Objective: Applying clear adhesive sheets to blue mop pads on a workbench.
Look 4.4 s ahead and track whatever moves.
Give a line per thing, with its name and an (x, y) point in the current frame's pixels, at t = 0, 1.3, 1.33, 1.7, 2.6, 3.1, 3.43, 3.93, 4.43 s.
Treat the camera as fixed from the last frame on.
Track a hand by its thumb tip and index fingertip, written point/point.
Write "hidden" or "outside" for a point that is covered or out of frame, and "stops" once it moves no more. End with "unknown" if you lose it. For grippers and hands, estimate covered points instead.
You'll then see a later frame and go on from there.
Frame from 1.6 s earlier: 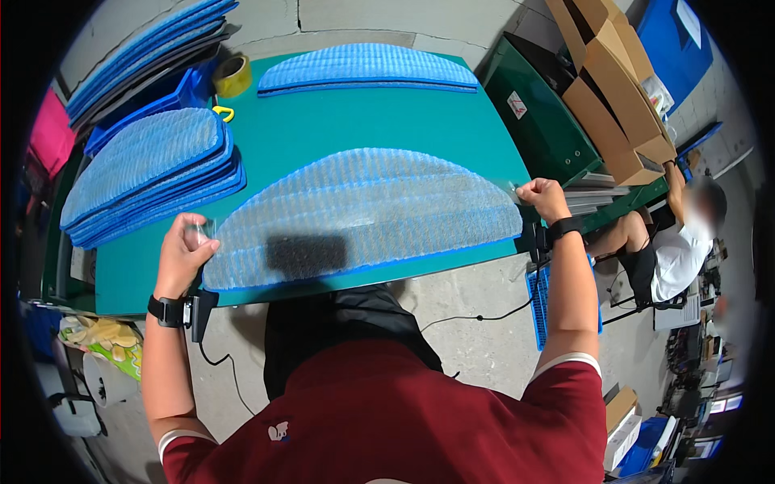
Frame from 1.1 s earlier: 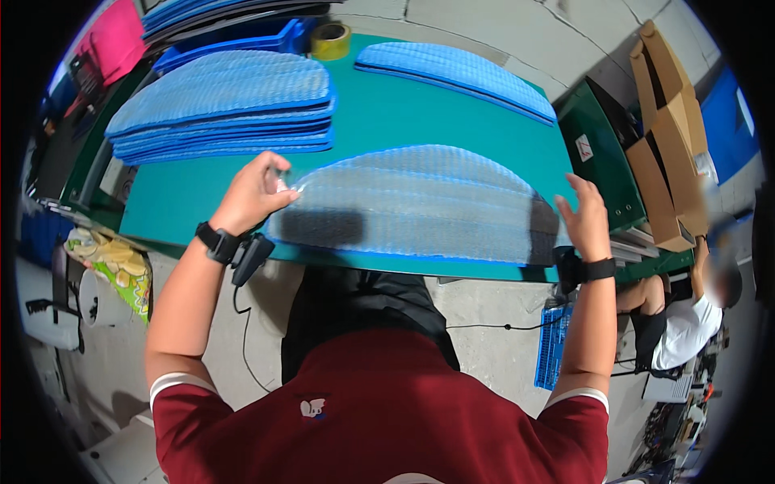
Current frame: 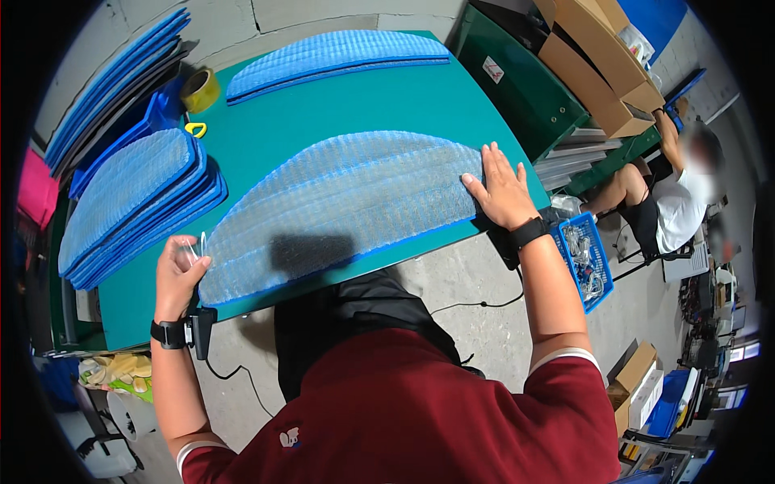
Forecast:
clear adhesive tape strip: (345, 197) (342, 194) (345, 193) (340, 194) (316, 76) (343, 121) (360, 144) (358, 156) (356, 155)
left hand: (206, 259)/(195, 244) (212, 258)/(199, 243) (212, 257)/(198, 244) (210, 257)/(197, 243) (201, 246)/(196, 249) (194, 200)/(186, 202) (212, 198)/(201, 188) (225, 205)/(212, 188) (242, 215)/(219, 191)
right hand: (462, 179)/(487, 146) (488, 108)/(481, 101) (490, 108)/(482, 100) (487, 138)/(497, 150) unknown

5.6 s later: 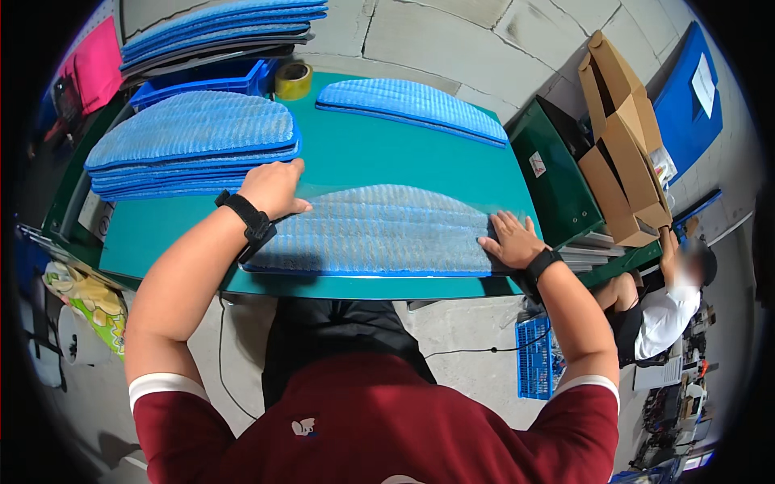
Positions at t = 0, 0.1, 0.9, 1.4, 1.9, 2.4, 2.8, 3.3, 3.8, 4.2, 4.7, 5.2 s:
clear adhesive tape strip: (406, 206) (402, 206) (483, 143) (370, 231) (386, 247) (397, 215) (446, 102) (435, 103) (419, 115) (413, 114) stops
left hand: (302, 206)/(295, 175) (297, 197)/(294, 170) outside unknown
right hand: (475, 241)/(488, 216) (452, 268)/(458, 226) (487, 219)/(447, 192) (516, 218)/(508, 205) (571, 255)/(566, 247) (591, 238)/(584, 234) (590, 150)/(595, 147) (554, 144)/(548, 141) (525, 141)/(519, 139) (517, 158)/(510, 149) (560, 175)/(557, 168) (544, 259)/(544, 262)

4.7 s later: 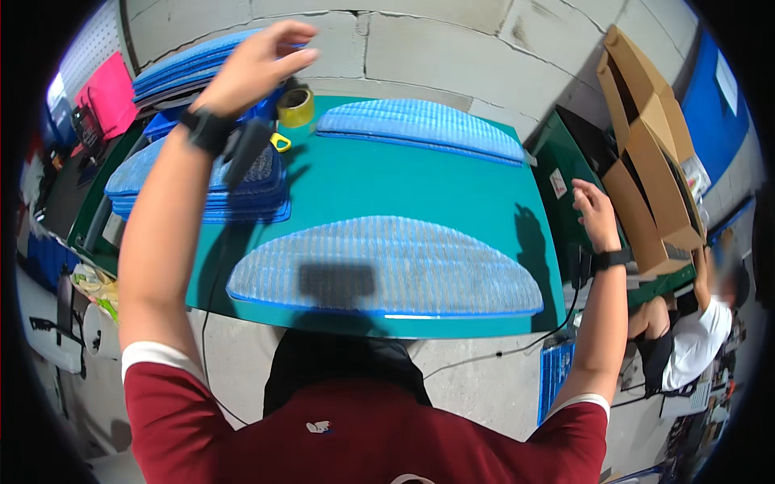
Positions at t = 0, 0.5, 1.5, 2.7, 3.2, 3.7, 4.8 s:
blue-gray half-oval mop pad: (385, 266) (385, 266) (382, 268) (348, 248) (379, 141) (253, 88) (194, 145)
left hand: (312, 56)/(313, 38) (283, 292)/(292, 249) (306, 310)/(298, 256) (319, 321)/(287, 254) (288, 287)/(276, 251) (205, 255)/(208, 230) (121, 171)/(125, 154)
right hand: (578, 197)/(575, 188) (557, 293)/(558, 296) (533, 297)/(542, 320) (470, 1)/(459, 43) unknown

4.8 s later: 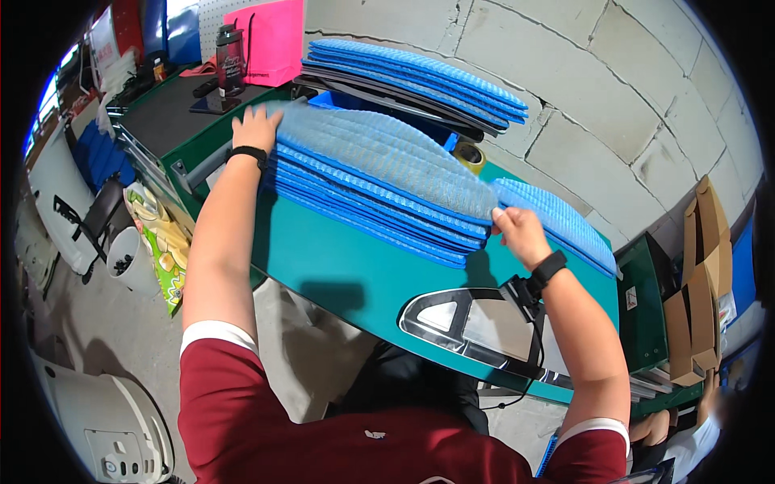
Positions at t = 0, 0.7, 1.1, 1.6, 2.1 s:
blue half-oval mop pad: (421, 67) (421, 67) (421, 63) (416, 60) (431, 11)
left hand: (267, 125)/(277, 110) (356, 186)/(372, 158) (358, 192)/(368, 163) (362, 193)/(370, 165) (367, 185)/(370, 157)
right hand: (494, 212)/(497, 232) (536, 139)/(542, 148) (520, 111)/(526, 105) (520, 70)/(517, 74) outside

